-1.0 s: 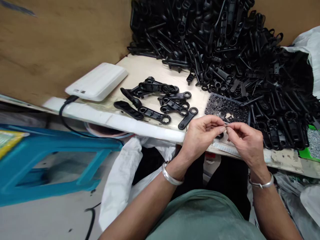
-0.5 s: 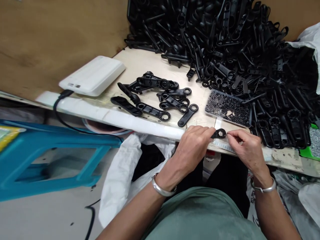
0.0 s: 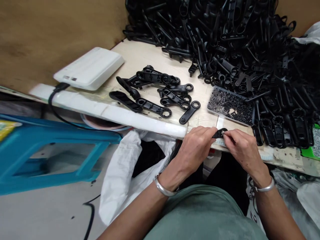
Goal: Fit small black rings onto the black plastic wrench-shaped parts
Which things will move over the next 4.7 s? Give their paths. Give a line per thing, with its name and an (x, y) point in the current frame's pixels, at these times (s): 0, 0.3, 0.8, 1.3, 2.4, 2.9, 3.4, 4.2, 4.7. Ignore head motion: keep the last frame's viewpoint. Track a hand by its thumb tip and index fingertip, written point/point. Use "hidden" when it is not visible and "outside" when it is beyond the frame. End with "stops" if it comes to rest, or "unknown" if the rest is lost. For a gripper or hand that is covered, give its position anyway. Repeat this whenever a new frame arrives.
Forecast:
black plastic wrench-shaped part: (218, 134) (217, 134) (217, 134) (218, 134) (222, 141) (224, 142) outside hidden hidden
black plastic wrench-shaped part: (190, 113) (190, 113) (190, 113) (190, 113) (190, 113) (190, 113) (190, 113) (191, 110) (191, 106)
left hand: (212, 139)/(216, 135) (212, 137)/(216, 136) (212, 138)/(217, 136) (212, 138)/(218, 135) (221, 144)/(224, 140) (226, 147)/(227, 141) (189, 112)/(185, 113) (186, 115)/(185, 118) (182, 109)/(186, 113)
right hand: (226, 136)/(223, 136) (223, 136)/(222, 141) (225, 134)/(228, 143) (223, 134)/(225, 141) (229, 139)/(238, 133) (234, 139)/(240, 131) outside unknown

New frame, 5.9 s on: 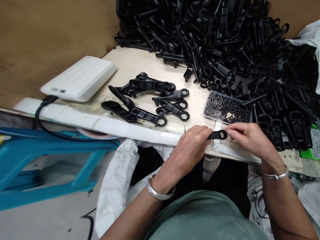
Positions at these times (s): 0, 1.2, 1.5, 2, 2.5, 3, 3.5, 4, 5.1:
small black ring: hidden hidden hidden hidden hidden hidden (232, 120) (231, 131) (230, 135)
left hand: (209, 140)/(213, 139) (207, 140)/(211, 138) (208, 141)/(213, 140) (209, 143)/(213, 141) (216, 107)/(217, 114) (223, 109)/(222, 115) (226, 119)/(227, 118) (234, 134)/(228, 131) (229, 137)/(228, 136)
right hand: (227, 129)/(225, 135) (223, 134)/(218, 137) (231, 135)/(225, 134) (239, 122)/(234, 121) (229, 117)/(229, 121) (229, 118)/(228, 122) (233, 121)/(233, 119) (231, 134)/(234, 132) (230, 136)/(231, 135)

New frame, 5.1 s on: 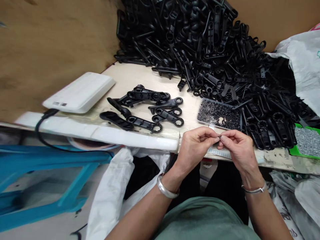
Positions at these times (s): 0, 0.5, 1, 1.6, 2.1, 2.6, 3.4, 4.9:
right hand: (220, 137)/(221, 136) (219, 139)/(220, 136) (221, 137)/(220, 139) (221, 136)/(220, 140) (221, 137)/(220, 141) (221, 138)/(220, 144) (217, 141)/(217, 141) (222, 145)/(222, 143)

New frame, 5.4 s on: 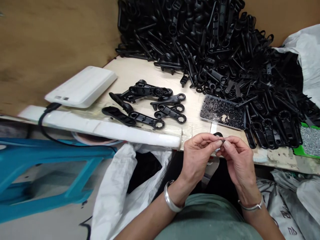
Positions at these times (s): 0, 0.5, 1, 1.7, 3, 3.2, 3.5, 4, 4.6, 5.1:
black plastic wrench-shaped part: (217, 135) (217, 135) (217, 135) (211, 137) (210, 137) (209, 138) (208, 136) (213, 137) (300, 120) (283, 113)
small black ring: (223, 141) (223, 143) (219, 152) (219, 137) hidden hidden hidden hidden hidden hidden
left hand: (224, 143)/(219, 139) (220, 147)/(222, 145) (216, 153)/(218, 153) (204, 143)/(212, 141) (205, 144)/(214, 141) (205, 142)/(212, 137) (206, 143)/(209, 136) (209, 149)/(215, 143) (191, 131)/(198, 123) (173, 115)/(179, 116)
right hand: (224, 142)/(224, 141) (222, 145)/(222, 144) (220, 152)/(218, 154) (222, 139)/(217, 141) (219, 139)/(219, 145) (221, 140)/(216, 143) (220, 136)/(223, 132) (214, 138)/(217, 132) (301, 115)/(300, 100) unknown

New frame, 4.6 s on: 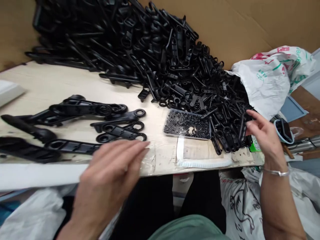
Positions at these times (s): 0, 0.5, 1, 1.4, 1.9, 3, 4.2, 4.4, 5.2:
black plastic wrench-shaped part: (244, 127) (233, 122) (223, 118) (212, 127) stops
black plastic wrench-shaped part: (124, 133) (124, 133) (130, 135) (166, 142) (174, 152) stops
left hand: (147, 153)/(155, 144) (125, 137)/(135, 137) (131, 137)/(139, 134) (169, 145)/(171, 137) (171, 158)/(179, 153) (178, 124)/(179, 122) (181, 141)/(177, 138) (180, 143)/(178, 140) (177, 147)/(185, 146)

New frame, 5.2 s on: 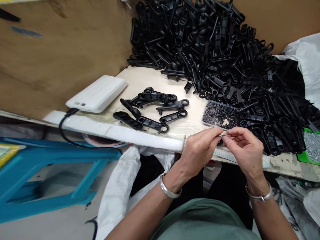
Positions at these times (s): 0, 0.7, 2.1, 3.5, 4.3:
small black ring: (222, 135) hidden (227, 144) (224, 145) (225, 145)
left hand: (218, 135)/(225, 135) (219, 141)/(226, 139) (203, 143)/(213, 134) (215, 141)/(219, 145) (212, 145)/(218, 139)
right hand: (223, 137)/(226, 135) (223, 140)/(220, 138) (230, 144)/(228, 146) (227, 146)/(224, 149) (227, 146)/(225, 149)

